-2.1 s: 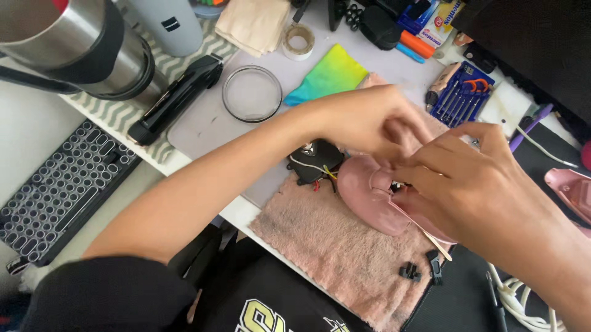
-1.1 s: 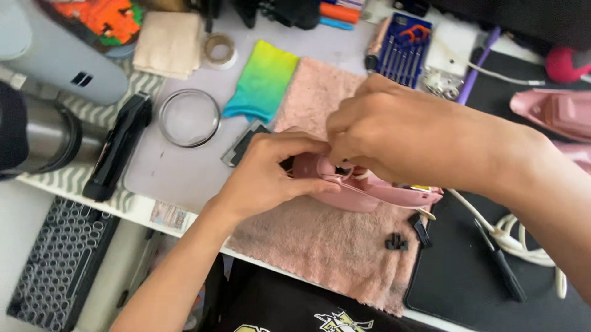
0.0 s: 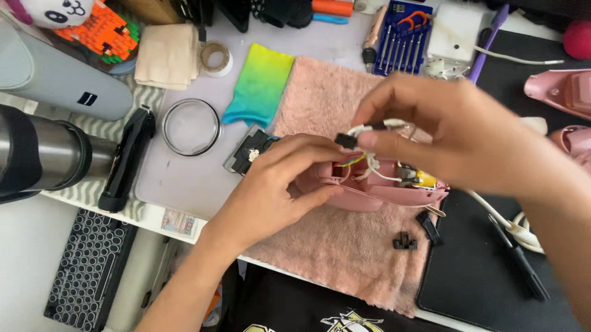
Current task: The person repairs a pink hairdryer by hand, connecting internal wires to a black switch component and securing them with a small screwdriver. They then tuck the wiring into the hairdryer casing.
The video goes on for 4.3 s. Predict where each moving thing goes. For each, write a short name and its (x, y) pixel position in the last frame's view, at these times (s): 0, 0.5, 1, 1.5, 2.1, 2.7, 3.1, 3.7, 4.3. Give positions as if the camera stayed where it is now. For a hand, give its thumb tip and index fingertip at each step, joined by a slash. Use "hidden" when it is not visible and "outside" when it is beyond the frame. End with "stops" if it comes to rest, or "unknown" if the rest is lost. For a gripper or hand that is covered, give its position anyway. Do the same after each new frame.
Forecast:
pink hairdryer casing: (358, 183) (361, 173) (345, 177) (339, 180) (343, 180) (341, 180) (353, 178) (358, 168) (361, 173)
small black switch with wires: (346, 141) (349, 152) (338, 168) (341, 169) (334, 167) (338, 170) (340, 168) (353, 156) (400, 129)
left hand: (342, 189)/(346, 159) (335, 185)/(343, 167) (324, 191)/(336, 174) (322, 191)/(332, 174) (325, 195)/(336, 177) (333, 187)/(326, 157) (341, 189)/(328, 155) (342, 181)/(333, 153) (354, 181)/(359, 168)
right hand: (367, 147)/(359, 127) (364, 150)/(362, 145) (353, 166)/(339, 168) (374, 166)/(391, 172) (345, 170)/(340, 165) (393, 161)/(374, 176) (383, 161)/(373, 169) (375, 148)/(360, 142) (418, 127)/(406, 128)

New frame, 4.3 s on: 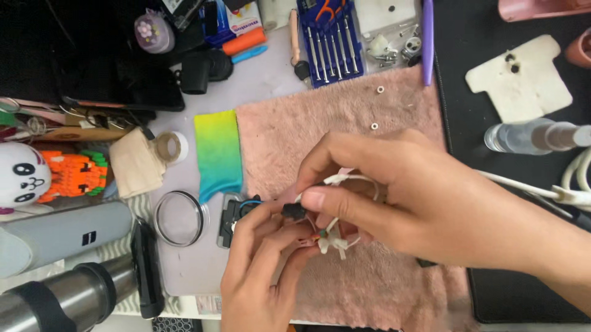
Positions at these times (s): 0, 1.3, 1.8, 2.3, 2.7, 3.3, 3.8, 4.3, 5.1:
pink hairdryer casing: (314, 232) (299, 232) (287, 235) (277, 239) (282, 245) (277, 247) (273, 244) (273, 247) (301, 230)
small black switch with wires: (294, 211) (266, 223) (269, 254) (266, 250) (273, 243) (272, 246) (277, 242) (276, 241) (264, 233)
left hand: (310, 244)/(308, 230) (271, 255)/(286, 267) (275, 255)/(292, 261) (289, 259)/(283, 267) (288, 258)/(281, 263) (272, 260)/(278, 265) (277, 264)/(283, 261) (276, 266)/(281, 263) (278, 269)/(287, 260)
right hand: (310, 203)/(307, 200) (289, 229)/(279, 214) (277, 255)/(269, 241) (281, 267)/(264, 247) (286, 234)/(279, 228) (284, 253)/(279, 246) (287, 248)/(285, 237) (283, 244)/(287, 243) (284, 235)/(288, 226)

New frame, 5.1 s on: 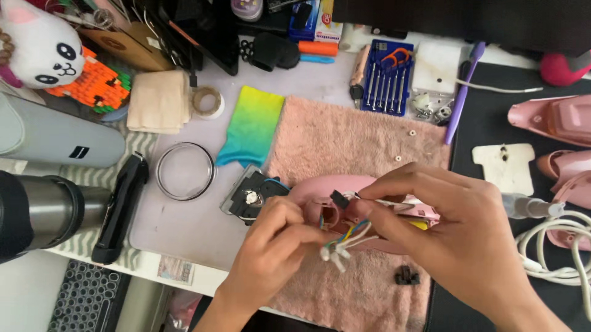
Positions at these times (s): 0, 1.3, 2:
pink hairdryer casing: (353, 212) (335, 213) (318, 212)
small black switch with wires: (340, 199) (323, 215) (323, 216)
left hand: (320, 238)/(329, 234) (319, 231)/(327, 240) (311, 232)/(316, 240)
right hand: (361, 205)/(364, 200) (348, 243)/(329, 213) (337, 223)/(335, 210)

